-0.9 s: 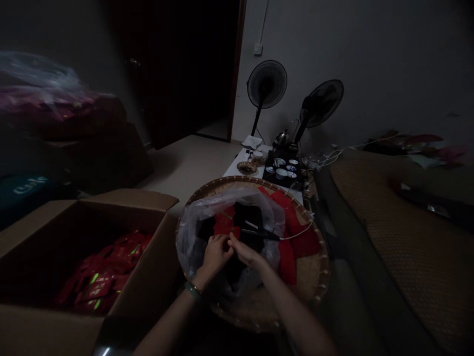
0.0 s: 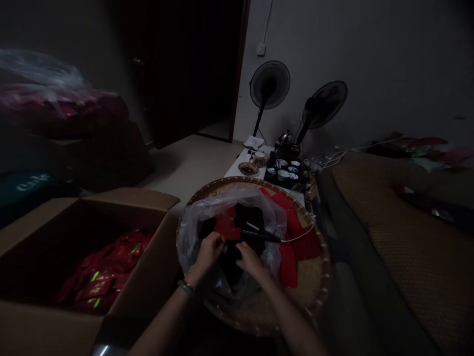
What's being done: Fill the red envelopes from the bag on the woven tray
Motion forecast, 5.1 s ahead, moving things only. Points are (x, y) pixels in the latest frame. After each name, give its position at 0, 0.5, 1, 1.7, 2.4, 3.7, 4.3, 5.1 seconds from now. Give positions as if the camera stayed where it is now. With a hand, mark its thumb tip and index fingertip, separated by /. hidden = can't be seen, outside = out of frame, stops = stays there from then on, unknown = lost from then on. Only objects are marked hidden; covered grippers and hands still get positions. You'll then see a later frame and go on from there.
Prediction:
handful of dark tea leaves: hidden (246, 252) (243, 252) (240, 246) (241, 246) (233, 247) (232, 244) hidden
right hand: (241, 261)/(234, 250) (248, 246)/(245, 244) (248, 244)/(243, 241) (246, 239)/(238, 236) (246, 241)/(241, 236) (232, 255)/(224, 246) (234, 251)/(229, 241) (233, 247)/(227, 246)

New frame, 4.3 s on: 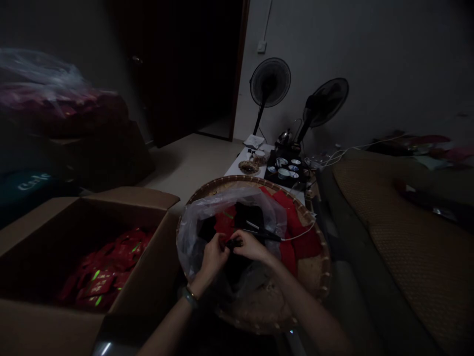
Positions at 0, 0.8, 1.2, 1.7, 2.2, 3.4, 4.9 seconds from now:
red envelope: (224, 241) (224, 241) (223, 240) (225, 240) (227, 236) (225, 240) (232, 248)
left hand: (224, 248)/(227, 237) (224, 247)/(226, 237) (224, 247)/(224, 236) (227, 246)/(224, 236) (225, 246)/(222, 237) (224, 246)/(220, 230) (230, 238)/(230, 240)
right hand: (234, 250)/(229, 240) (233, 246)/(227, 245) (237, 237)/(230, 234) (235, 239)/(229, 237) (241, 231)/(236, 231) (231, 247)/(230, 252) (236, 240)/(238, 246)

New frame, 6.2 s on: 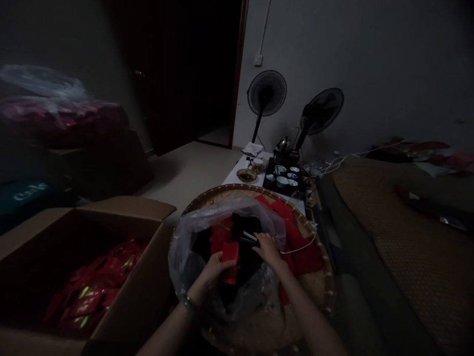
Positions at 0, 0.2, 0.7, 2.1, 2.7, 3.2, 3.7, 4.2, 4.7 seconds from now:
red envelope: (230, 261) (234, 258) (248, 260) (245, 260) (241, 260) (236, 274) (195, 249) hidden hidden
red envelope: (218, 244) (218, 244) (218, 244) (218, 244) (218, 244) (218, 244) (218, 244) (217, 242) (222, 269)
black corded heat sealer: (258, 243) (260, 239) (260, 241) (256, 241) (255, 239) (261, 255) stops
left hand: (237, 262)/(236, 257) (242, 258)/(239, 254) (260, 258)/(255, 253) (239, 243)/(249, 257) (234, 245)/(247, 258) (236, 252)/(235, 258) (178, 248)/(187, 251) (202, 252)/(197, 241) (220, 264)/(224, 259)
right hand: (255, 248)/(253, 234) (257, 245)/(255, 231) (256, 248)/(253, 239) (255, 251)/(251, 240) (253, 241)/(254, 228) (238, 252)/(238, 253) (237, 250)/(234, 250) (221, 244)/(217, 240) (232, 260)/(228, 244)

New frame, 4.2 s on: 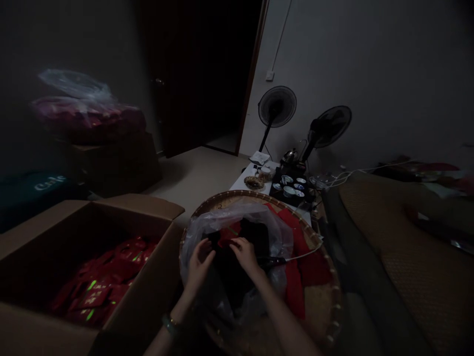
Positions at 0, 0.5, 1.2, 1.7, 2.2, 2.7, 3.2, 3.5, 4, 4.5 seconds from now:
red envelope: (229, 243) (236, 268) (235, 273) (236, 276) (235, 284) (233, 286) (231, 283) (232, 281) (233, 277) (237, 276)
left hand: (215, 251)/(210, 240) (232, 265)/(235, 260) (232, 274)/(232, 269) (231, 276)/(231, 272) (232, 284)/(232, 281) (231, 283)/(231, 281) (230, 280)/(230, 279) (229, 279)/(230, 278) (230, 283)/(229, 277) (227, 277)/(228, 270)
right hand: (231, 246)/(228, 242) (244, 261)/(241, 245) (241, 269)/(237, 258) (240, 270)/(237, 259) (239, 277)/(237, 271) (239, 279)/(236, 266) (238, 278)/(235, 265) (239, 278)/(236, 267) (242, 274)/(241, 276) (242, 274)/(240, 271)

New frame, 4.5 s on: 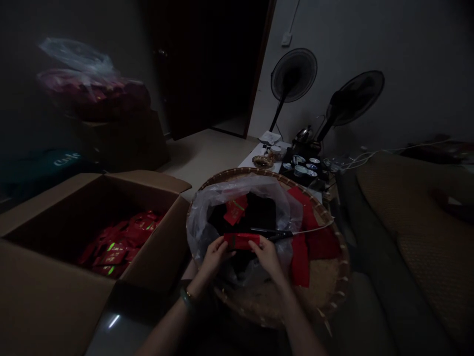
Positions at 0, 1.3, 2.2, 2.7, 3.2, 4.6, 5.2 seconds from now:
red envelope: (241, 241) (226, 236) (225, 240) (227, 240) (232, 246) (237, 239) (235, 239)
handful of dark tea leaves: hidden hidden (244, 246) (245, 240) (249, 243) (249, 237) (247, 236)
left hand: (231, 243)/(233, 237) (227, 243)/(218, 223) (227, 248)/(228, 233) (230, 244)/(228, 237) (228, 243)/(232, 247) (236, 243)/(242, 240) (234, 242)/(239, 236)
right hand: (247, 241)/(245, 239) (244, 260)/(227, 246) (245, 241)/(242, 235) (253, 234)/(248, 233) (255, 237)/(252, 234) (253, 243)/(251, 229) (249, 244)/(244, 228)

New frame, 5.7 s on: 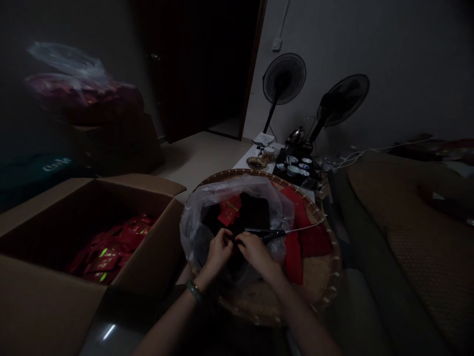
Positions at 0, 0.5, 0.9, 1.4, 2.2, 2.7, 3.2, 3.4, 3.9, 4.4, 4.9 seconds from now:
red envelope: (231, 240) (230, 241) (234, 241) (236, 246) (235, 252) (239, 248) (239, 252) (238, 244) (237, 239) (252, 233) (256, 237)
left hand: (229, 243)/(233, 236) (228, 242)/(230, 233) (233, 258)/(236, 238) (238, 265)/(240, 254) (238, 236)/(239, 241) (249, 254)/(244, 247) (248, 264)/(244, 254) (246, 250)/(243, 244) (245, 241)/(242, 237) (261, 240)/(257, 237) (261, 234)/(260, 231)
right hand: (239, 247)/(232, 242) (236, 251)/(233, 246) (244, 236)/(244, 242) (239, 243)/(242, 249) (241, 237)/(241, 237) (241, 234)/(242, 235) (234, 234)/(241, 243) (250, 229)/(247, 224) (263, 241)/(258, 228) (267, 232)/(261, 220) (267, 227)/(262, 222)

